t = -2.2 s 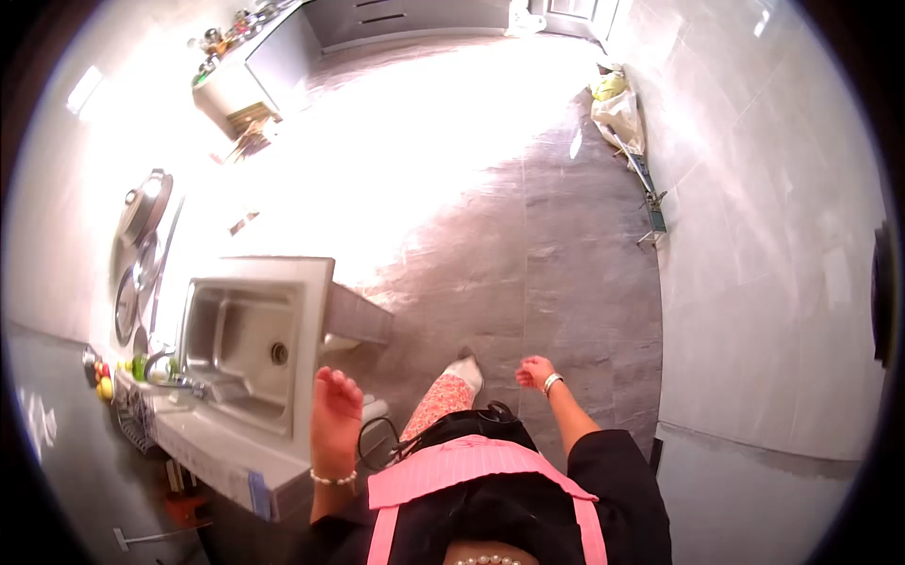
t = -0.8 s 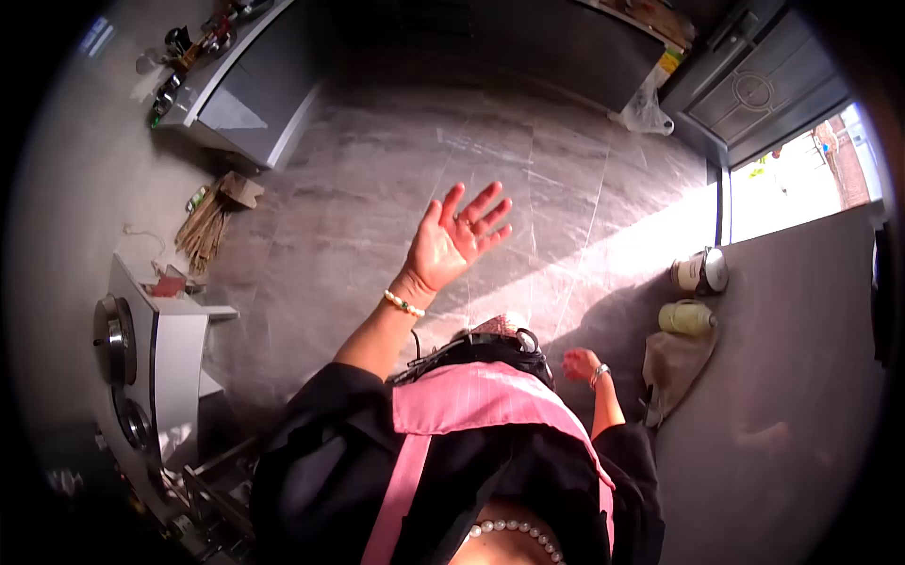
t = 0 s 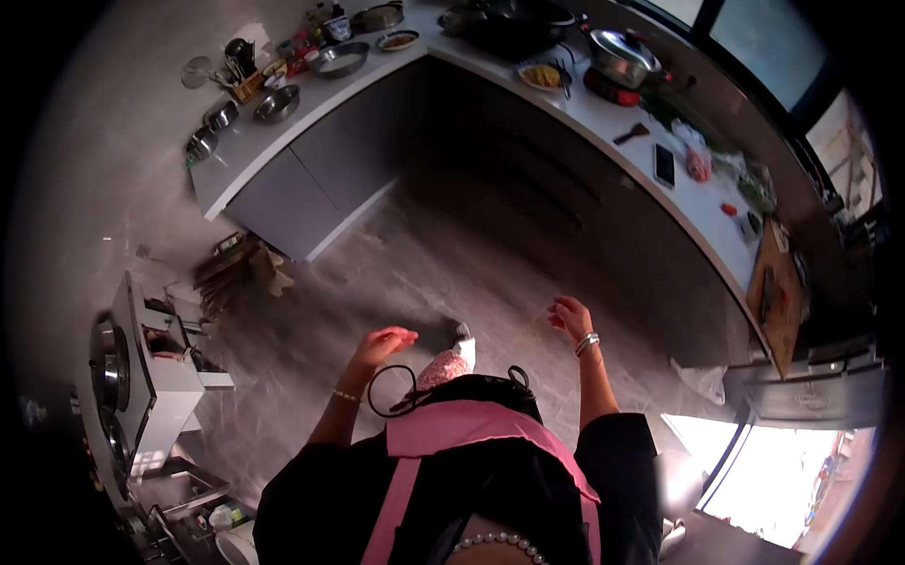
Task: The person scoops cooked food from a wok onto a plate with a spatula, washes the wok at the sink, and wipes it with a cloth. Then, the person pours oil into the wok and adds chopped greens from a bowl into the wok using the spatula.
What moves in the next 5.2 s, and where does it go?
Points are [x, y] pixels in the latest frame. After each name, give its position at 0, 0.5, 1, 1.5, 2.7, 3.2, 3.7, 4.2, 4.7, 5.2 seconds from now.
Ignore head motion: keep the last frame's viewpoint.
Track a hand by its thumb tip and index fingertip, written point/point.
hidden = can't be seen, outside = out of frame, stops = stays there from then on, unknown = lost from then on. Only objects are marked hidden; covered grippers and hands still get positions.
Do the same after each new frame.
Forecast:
glass oil dispenser with pink lid and base: [301, 44] [301, 44] [301, 44] [301, 44] [302, 45] [303, 17] outside outside outside outside
left hand: [399, 335]/[410, 335] [391, 122]/[400, 120] [356, 75]/[363, 79] [375, 45]/[382, 49] [306, 70]/[310, 67] [308, 63]/[312, 60] [372, 23]/[379, 22] [406, 19]/[414, 18] stops
right hand: [558, 306]/[555, 299] [515, 152]/[511, 154] [499, 55]/[512, 43] [513, 59]/[519, 50] [304, 41]/[306, 46] [312, 12]/[316, 16] outside outside/[554, 2] outside outside

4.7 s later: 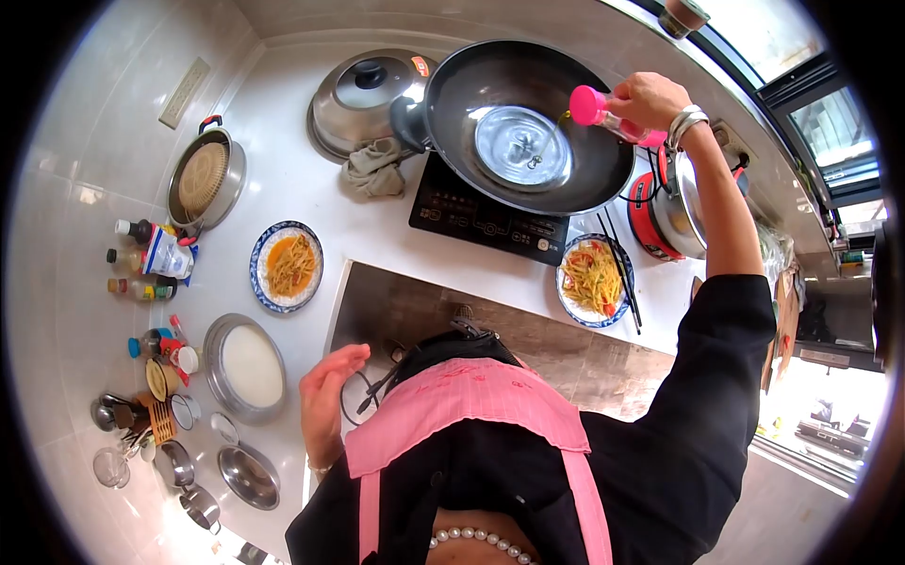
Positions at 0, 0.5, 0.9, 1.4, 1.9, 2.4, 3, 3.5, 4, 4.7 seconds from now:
glass oil dispenser with pink lid and base: [615, 119] [613, 107] [615, 92] [616, 106] [621, 103] [635, 100] [638, 94] [628, 74] [114, 245] [145, 325]
left hand: [339, 370]/[353, 357] [333, 366]/[346, 355] [337, 356]/[354, 345] [350, 356]/[368, 347] [340, 373]/[356, 360] [352, 367]/[369, 357] [354, 366]/[371, 356] [338, 377]/[355, 368] [271, 442]/[272, 428] [255, 481]/[253, 474]
right hand: [608, 103]/[626, 113] [600, 87]/[628, 98] [624, 91]/[633, 90] [616, 96]/[630, 103] [619, 79]/[637, 84] [625, 73]/[646, 81] [630, 65]/[650, 74] [687, 66]/[700, 92] [107, 218]/[123, 224] [144, 315]/[154, 318]

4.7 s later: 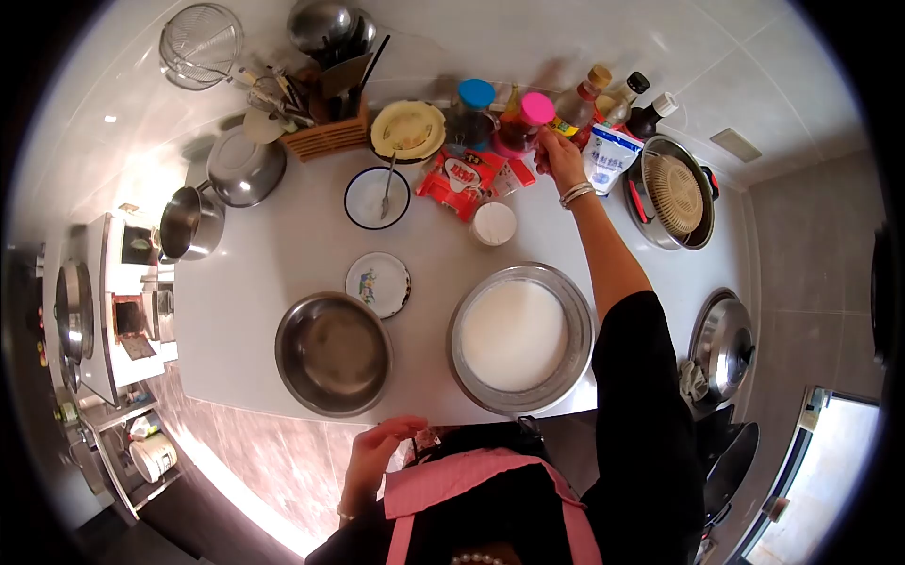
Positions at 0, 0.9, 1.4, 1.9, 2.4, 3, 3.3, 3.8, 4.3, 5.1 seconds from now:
glass oil dispenser with pink lid and base: [523, 124] [543, 150] stops
small white bowl of chopped greens: hidden hidden hidden outside outside outside outside outside outside [638, 465]
wooden spatula: outside outside outside outside outside outside outside outside outside [626, 554]
left hand: [399, 437]/[413, 435] [509, 513]/[517, 514] outside outside outside outside outside outside outside/[566, 554] [631, 465]/[637, 442]
right hand: [542, 125]/[537, 143] [524, 526]/[529, 518] outside outside outside outside outside outside outside outside

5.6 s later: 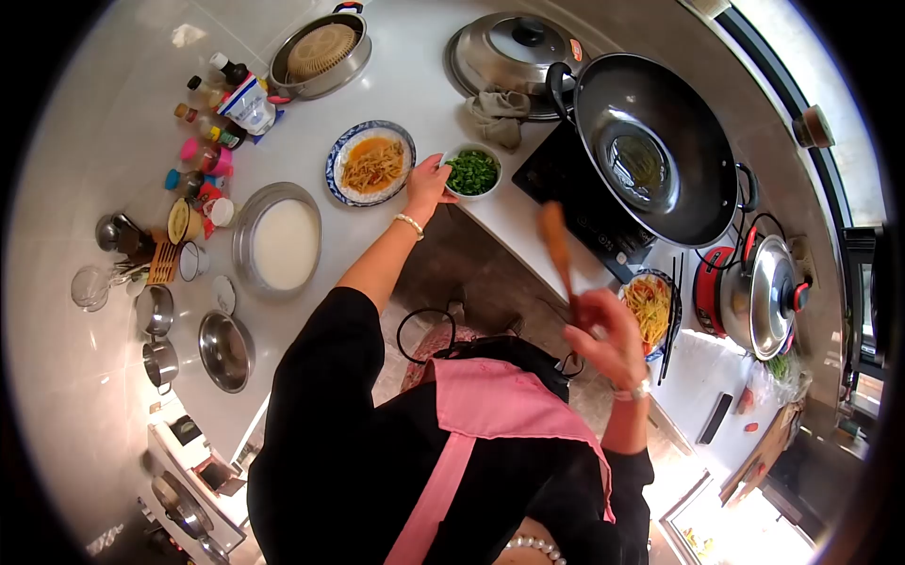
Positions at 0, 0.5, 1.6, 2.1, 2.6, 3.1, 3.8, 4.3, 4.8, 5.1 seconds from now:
wooden spatula: [560, 257] [403, 186] hidden [482, 367] [523, 391] [482, 364] [512, 361] [504, 361] [548, 359] [581, 370]
grey-green cloth: [498, 117] [498, 117] [429, 257] [534, 345] [583, 388] [695, 338] [667, 382] [722, 354] [662, 428] [713, 388]
left hand: [449, 165]/[446, 156] [419, 219]/[435, 208] [422, 318]/[430, 327] [466, 387]/[468, 399] [497, 400]/[487, 416] [467, 380]/[470, 393] [497, 374]/[500, 384] [489, 374]/[491, 384] [532, 382]/[536, 391] [571, 407]/[580, 401]
right hand: [569, 330]/[579, 304] [423, 236]/[427, 206] [437, 303]/[422, 287] [558, 329]/[544, 326] [625, 395]/[609, 387] [714, 349]/[719, 337] [668, 408]/[665, 395] [719, 372]/[729, 360] [677, 457]/[688, 445] [702, 430]/[700, 419]

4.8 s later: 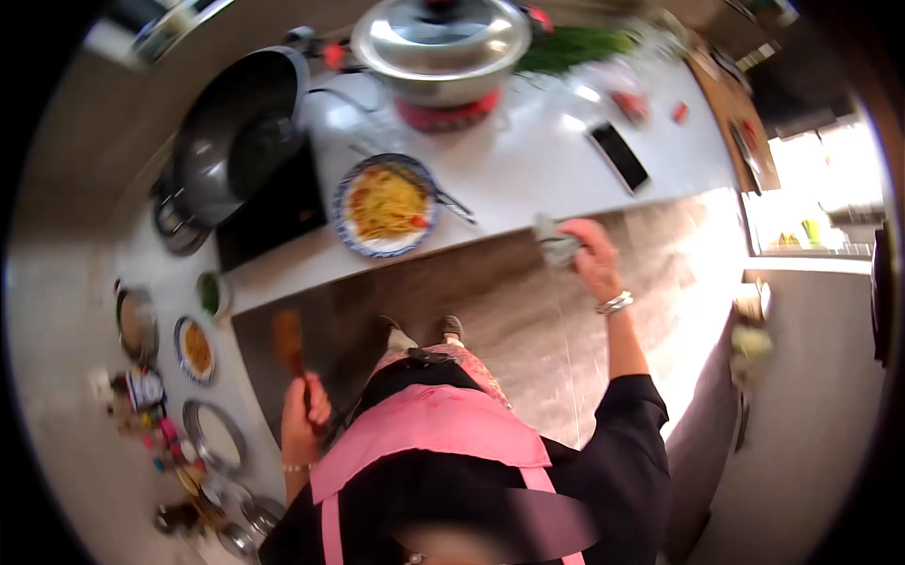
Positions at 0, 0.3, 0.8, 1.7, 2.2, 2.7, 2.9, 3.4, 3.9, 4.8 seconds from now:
wooden spatula: [294, 356] [274, 354] [271, 281] [468, 82] [503, 67] [406, 138] [391, 144] [311, 33] [310, 18] [310, 33]
grey-green cloth: [556, 242] [553, 151] stops
black two-handled wok: [240, 134] [240, 134] [240, 134] [261, 138] [256, 138] [260, 134] [262, 133] [262, 135] [279, 133] [272, 133]
left hand: [307, 380]/[318, 381] [295, 382]/[303, 368] [233, 330]/[242, 322] [162, 221]/[164, 214] [161, 218]/[164, 214] [160, 208]/[165, 208] [162, 207]/[168, 210] [166, 213]/[171, 215] [162, 219]/[170, 220] [146, 203]/[157, 205]
right hand: [582, 252]/[569, 230] [492, 223]/[480, 216] [277, 299]/[271, 304] [429, 80]/[459, 96] [463, 69]/[481, 86] [373, 151]/[392, 155] [364, 163]/[377, 162] [301, 65]/[311, 51] [302, 40]/[320, 27] [325, 43]/[322, 34]

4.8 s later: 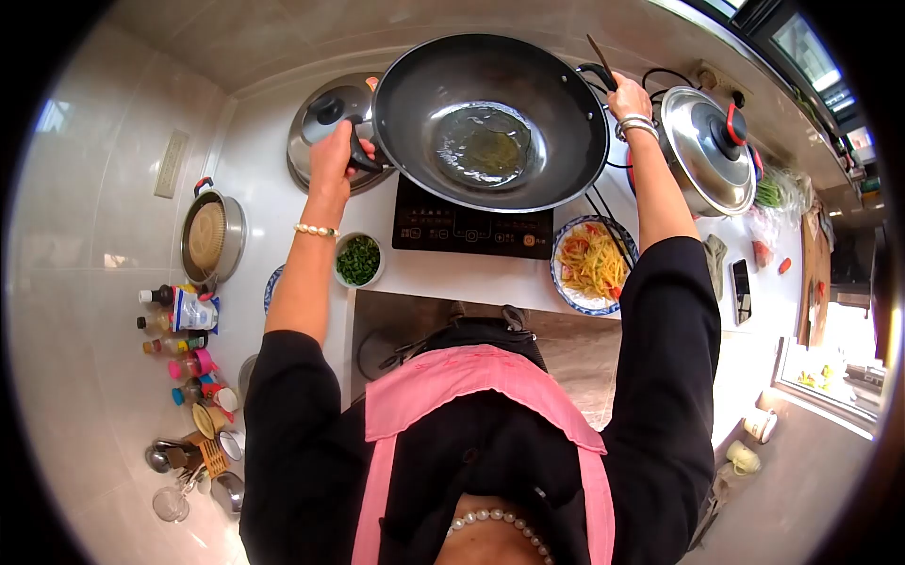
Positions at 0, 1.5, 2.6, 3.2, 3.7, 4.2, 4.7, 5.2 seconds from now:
wooden spatula: [604, 66] [605, 70] [593, 61] [584, 53] [602, 46] [593, 42] [625, 49] [621, 320]
left hand: [351, 124]/[362, 135] [363, 121]/[372, 130] [356, 160]/[368, 170] [352, 136]/[362, 148] [352, 129]/[367, 133] [349, 132]/[365, 139] [318, 256]/[333, 266] [345, 278]/[367, 279]
right hand: [617, 90]/[611, 74] [624, 89]/[615, 70] [621, 87]/[604, 62] [612, 76]/[595, 53] [617, 70]/[603, 53] [607, 74]/[597, 54] [599, 64]/[604, 47] [588, 325]/[591, 308]

